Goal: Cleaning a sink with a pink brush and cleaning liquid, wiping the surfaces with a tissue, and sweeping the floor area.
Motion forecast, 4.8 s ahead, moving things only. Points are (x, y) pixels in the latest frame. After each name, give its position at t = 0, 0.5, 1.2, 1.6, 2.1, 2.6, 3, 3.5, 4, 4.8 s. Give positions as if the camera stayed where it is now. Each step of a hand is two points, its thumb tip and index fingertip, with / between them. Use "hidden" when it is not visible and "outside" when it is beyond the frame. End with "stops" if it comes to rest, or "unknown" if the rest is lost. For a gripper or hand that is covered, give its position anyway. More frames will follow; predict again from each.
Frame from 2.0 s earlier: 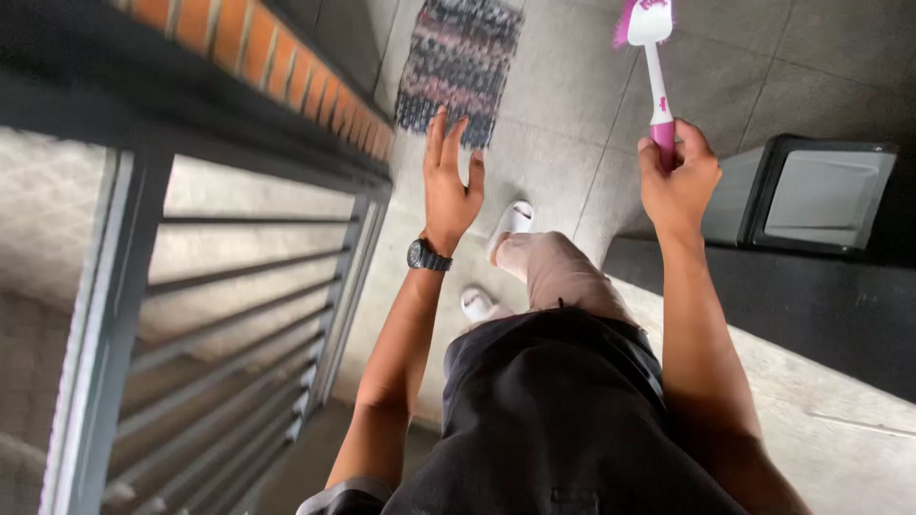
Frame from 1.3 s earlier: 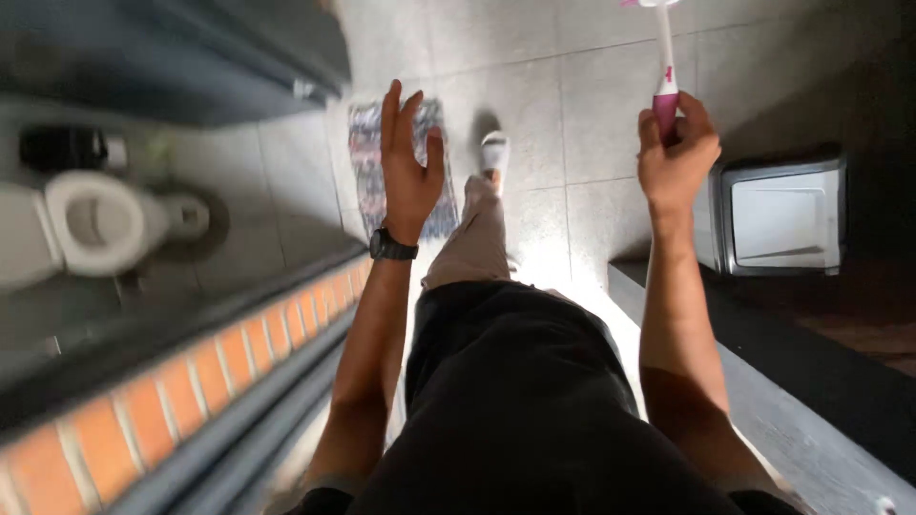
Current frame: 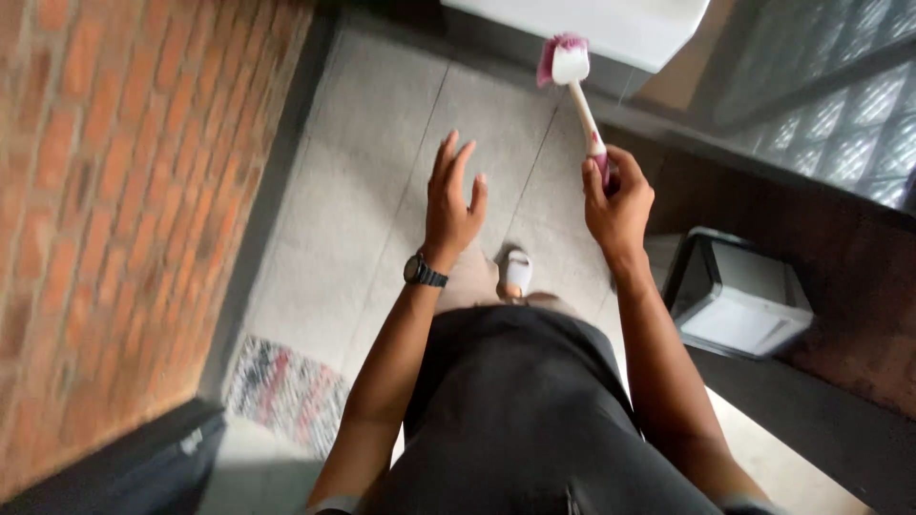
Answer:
pink and white scrub brush: (584, 112) outside outside outside outside outside outside outside outside outside
left hand: (481, 175)/(470, 142) outside outside outside outside outside outside outside outside outside
right hand: (589, 157)/(601, 148) outside outside outside outside outside outside outside outside outside

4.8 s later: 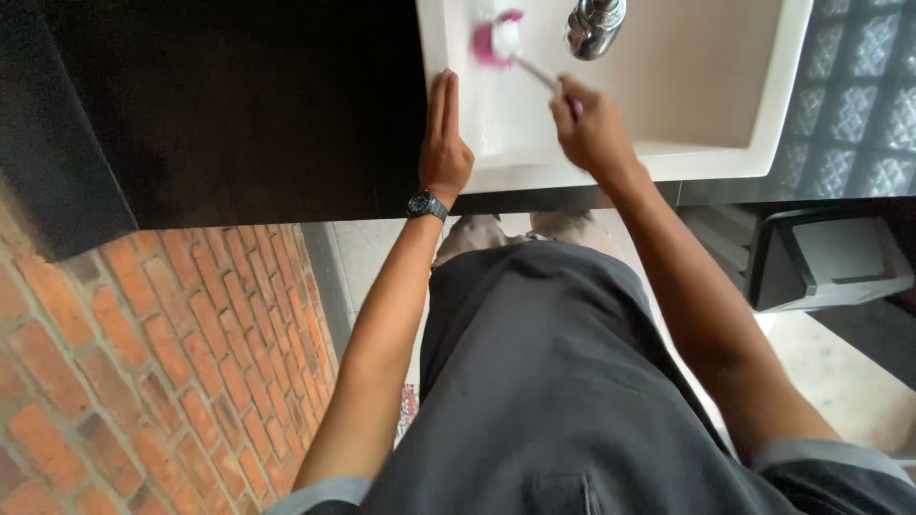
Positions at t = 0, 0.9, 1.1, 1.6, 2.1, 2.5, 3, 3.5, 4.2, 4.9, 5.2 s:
pink and white scrub brush: (537, 73) (537, 151) (681, 132) (522, 132) (527, 82) (521, 118) (627, 148) (664, 62) (681, 55) (735, 98) (735, 58)
right hand: (558, 124)/(562, 128) (578, 178)/(568, 165) (708, 163)/(703, 162) (553, 158)/(559, 155) (546, 123)/(547, 112) (549, 154)/(550, 142) (641, 171)/(632, 156) (669, 100)/(671, 110) (691, 92)/(691, 81) (749, 140)/(731, 126) (742, 114)/(742, 99)

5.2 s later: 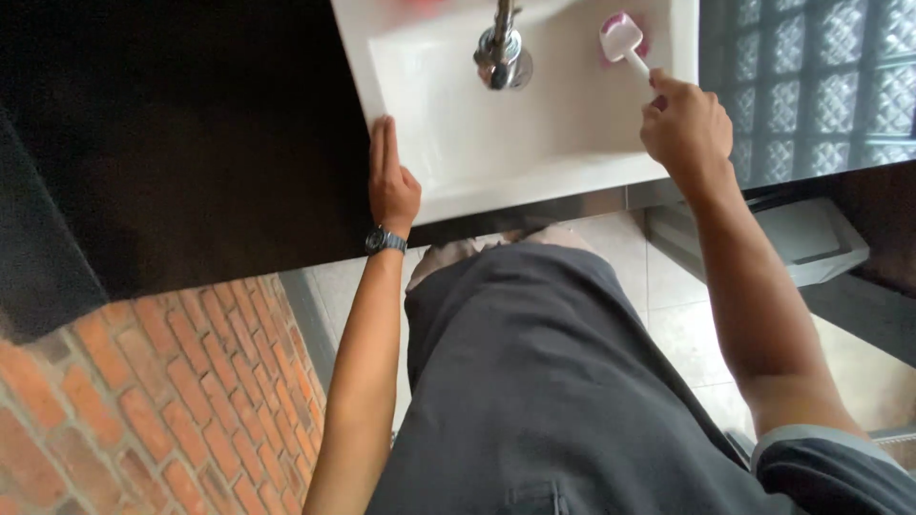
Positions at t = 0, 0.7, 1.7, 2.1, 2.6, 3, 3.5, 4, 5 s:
pink and white scrub brush: (640, 66) (469, 166) (443, 116) (451, 141) (538, 159) (560, 153) (571, 81) (559, 98) (636, 65)
right hand: (655, 114)/(654, 101) (500, 176)/(487, 155) (481, 134)/(471, 122) (482, 165)/(470, 143) (562, 180)/(552, 162) (590, 169)/(576, 151) (592, 105)/(587, 92) (569, 128)/(567, 108) (642, 106)/(649, 75)

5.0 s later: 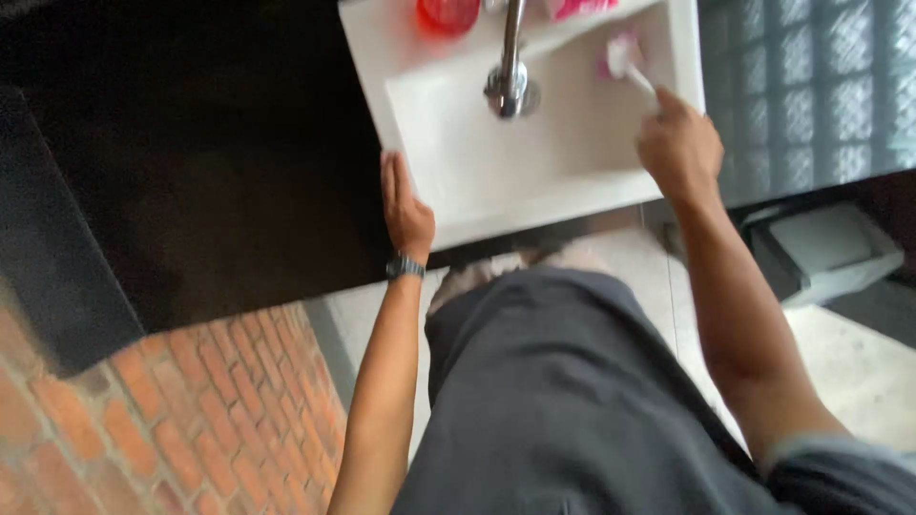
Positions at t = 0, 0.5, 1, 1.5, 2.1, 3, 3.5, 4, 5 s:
pink and white scrub brush: (641, 82) (608, 112) (493, 174) (587, 143) (592, 169) (646, 178) (645, 167) (577, 158) (518, 183)
flexible chrome faucet spout: (510, 67) (510, 67) (510, 67) (510, 67) (509, 62) (618, 51) stops
chrome tap handle: hidden (494, 1) (494, 1) outside outside stops
left hand: (402, 191)/(396, 152) (406, 195)/(398, 152) (445, 146)/(455, 98) (475, 42)/outside (481, 82)/(499, 25) (590, 67)/(620, 35) (578, 88)/(564, 78) (457, 131)/(457, 125) (423, 120)/(431, 102)
right hand: (650, 119)/(655, 89) (618, 140)/(617, 120) (514, 207)/(504, 183) (601, 170)/(603, 145) (604, 196)/(608, 171) (654, 210)/(666, 183) (656, 210)/(648, 186) (597, 182)/(581, 160) (551, 208)/(529, 183)

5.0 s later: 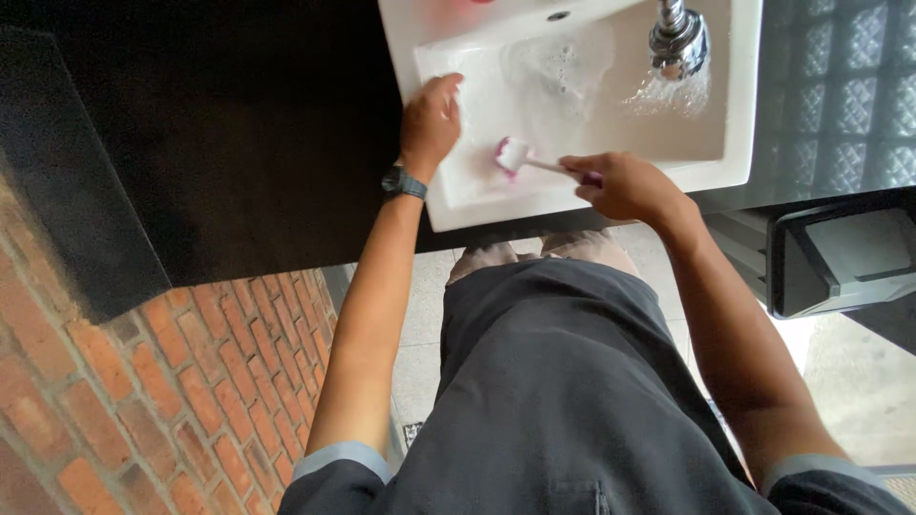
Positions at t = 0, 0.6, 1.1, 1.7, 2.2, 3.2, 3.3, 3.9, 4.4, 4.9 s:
pink and white scrub brush: (547, 166) (636, 178) (519, 151) (505, 148) (508, 193) (570, 140) (526, 166) (509, 119) (603, 164) (579, 171)
left hand: (452, 92)/(462, 72) (542, 89)/(548, 84) (460, 80)/(468, 57) (416, 108)/(422, 81) (418, 109)/(424, 80) (416, 109)/(415, 72) (416, 109)/(417, 73) (419, 110)/(419, 73) (414, 116)/(411, 71) (418, 118)/(417, 81)
right hand: (579, 196)/(559, 167) (659, 214)/(653, 182) (556, 178)/(536, 155) (535, 174)/(523, 144) (547, 217)/(529, 191) (583, 170)/(573, 144) (553, 189)/(543, 164) (529, 149)/(524, 118) (632, 186)/(629, 156) (613, 192)/(603, 168)

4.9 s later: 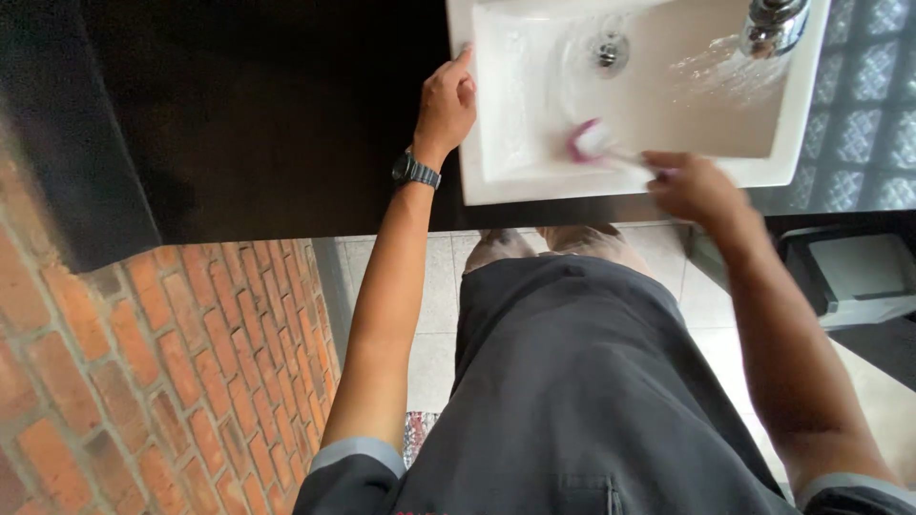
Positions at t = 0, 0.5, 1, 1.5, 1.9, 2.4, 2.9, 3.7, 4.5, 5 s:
pink and white scrub brush: (624, 157) (621, 80) (732, 138) (765, 160) (778, 164) (773, 162) (735, 192) (663, 228) outside outside
left hand: (465, 84)/(471, 44) (467, 90)/(473, 51) (638, 127)/(620, 95) (737, 24)/(752, 52) (721, 43)/(748, 58) (686, 65)/(701, 59) (627, 113)/(626, 110) (592, 141)/(581, 91) outside outside
right hand: (658, 182)/(648, 157) (635, 119)/(629, 90) (746, 176)/(726, 166) (761, 191)/(742, 186) (778, 200)/(756, 190) (771, 198)/(751, 186) (724, 231)/(722, 213) (647, 265)/(657, 238) outside outside

